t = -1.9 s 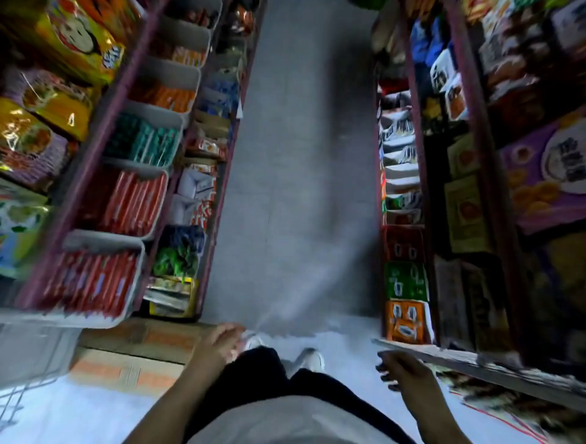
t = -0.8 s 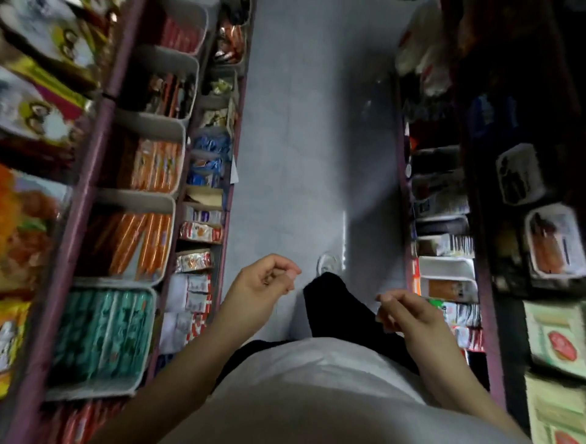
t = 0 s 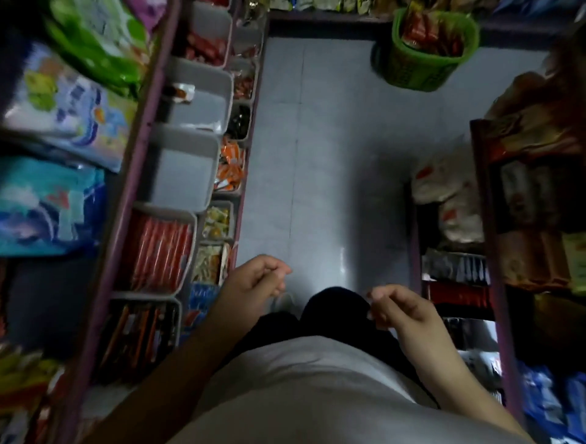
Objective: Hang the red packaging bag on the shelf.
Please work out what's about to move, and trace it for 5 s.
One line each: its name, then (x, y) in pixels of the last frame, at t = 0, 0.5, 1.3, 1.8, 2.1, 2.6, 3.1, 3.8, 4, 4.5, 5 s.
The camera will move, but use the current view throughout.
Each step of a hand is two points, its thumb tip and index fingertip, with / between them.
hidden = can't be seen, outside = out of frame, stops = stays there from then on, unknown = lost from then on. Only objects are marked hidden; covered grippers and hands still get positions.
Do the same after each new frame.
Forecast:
red crown-top snack bag: hidden (415, 30) (415, 30) (415, 30) (415, 30) (412, 23) outside outside outside outside outside
red crown-top snack bag: hidden (430, 29) (430, 29) (430, 29) (430, 29) (422, 25) outside outside outside outside outside
left hand: (277, 271)/(289, 275) (311, 54)/(319, 53) outside outside (416, 11)/(417, 8) (424, 14)/(423, 16) outside outside outside outside outside
right hand: (372, 296)/(365, 303) (398, 62)/(394, 58) outside outside (431, 14)/(431, 16) (415, 27)/(422, 25) outside outside outside outside outside

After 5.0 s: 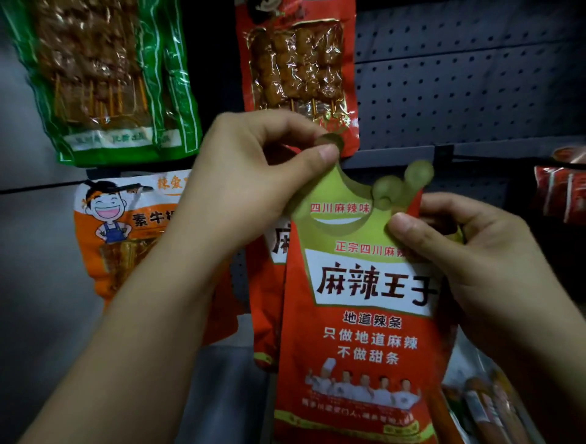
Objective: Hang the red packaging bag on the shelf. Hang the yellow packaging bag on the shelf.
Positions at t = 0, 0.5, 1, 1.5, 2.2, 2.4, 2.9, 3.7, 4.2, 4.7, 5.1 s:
red crown-top snack bag: (277, 261) (282, 263) (298, 234) (320, 217) hidden hidden hidden hidden hidden hidden hidden
red crown-top snack bag: (364, 320) (362, 317) (359, 277) (384, 287) (319, 278) (322, 271) (331, 272) (327, 231) stops
left hand: (338, 148)/(339, 148) (322, 166)/(331, 171) (319, 175)/(323, 165) (302, 177)/(308, 163) (318, 169)/(320, 167) (320, 154)/(324, 153) (323, 162)/(330, 172) (297, 197)/(287, 190) (342, 260)/(338, 250) outside outside
right hand: (395, 230)/(384, 215) (383, 238)/(374, 229) (358, 214)/(364, 212) (371, 218)/(383, 206) (321, 200)/(336, 180) (327, 189)/(341, 173) (335, 198)/(344, 172) (352, 193)/(358, 200) (395, 241)/(399, 237) outside unknown

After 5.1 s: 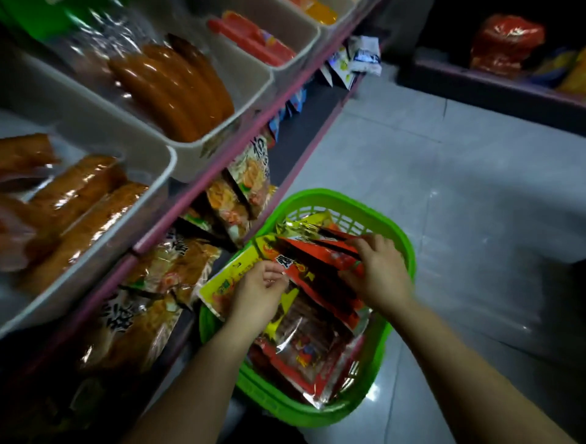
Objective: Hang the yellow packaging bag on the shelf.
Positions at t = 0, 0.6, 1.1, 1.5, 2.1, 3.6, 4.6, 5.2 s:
red crown-top snack bag with green stripe: (325, 256) (255, 254) (120, 264) hidden hidden hidden hidden hidden
red crown-top snack bag with green stripe: (341, 245) (304, 262) (265, 303) hidden hidden hidden hidden hidden
left hand: (285, 275)/(287, 271) (270, 265)/(261, 254) (196, 279)/(171, 231) unknown
right hand: (341, 271)/(348, 240) (274, 294)/(282, 279) (226, 230)/(240, 213) unknown

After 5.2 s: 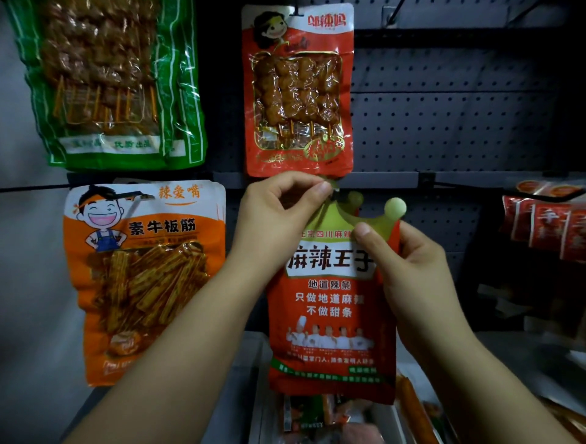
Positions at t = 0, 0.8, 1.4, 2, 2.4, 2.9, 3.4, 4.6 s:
red crown-top snack bag with green stripe: (333, 293) (322, 249) (317, 247) (317, 235) stops
left hand: (327, 182)/(331, 183) (293, 224)/(279, 205) (303, 223)/(277, 212) (307, 268)/(296, 251) (563, 414)/(581, 413) outside outside outside
right hand: (357, 229)/(350, 236) (352, 250)/(360, 255) (337, 241)/(341, 239) (355, 283)/(363, 263) outside outside outside outside

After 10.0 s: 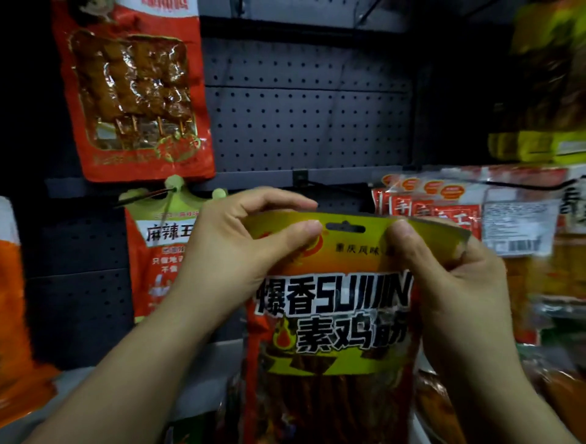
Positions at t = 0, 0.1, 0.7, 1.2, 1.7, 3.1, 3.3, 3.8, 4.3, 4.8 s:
yellow-topped Sujijin snack bag: (337, 330) (353, 316) (345, 294) (312, 259) (305, 245) hidden hidden hidden hidden hidden
left hand: (322, 225)/(321, 211) (339, 205)/(331, 197) (330, 215)/(321, 196) (290, 226)/(289, 219) (284, 223)/(275, 220) outside outside outside outside outside
right hand: (403, 235)/(385, 246) (420, 212)/(397, 221) (381, 192)/(378, 211) (339, 263)/(337, 263) (336, 256)/(340, 270) outside outside outside outside outside

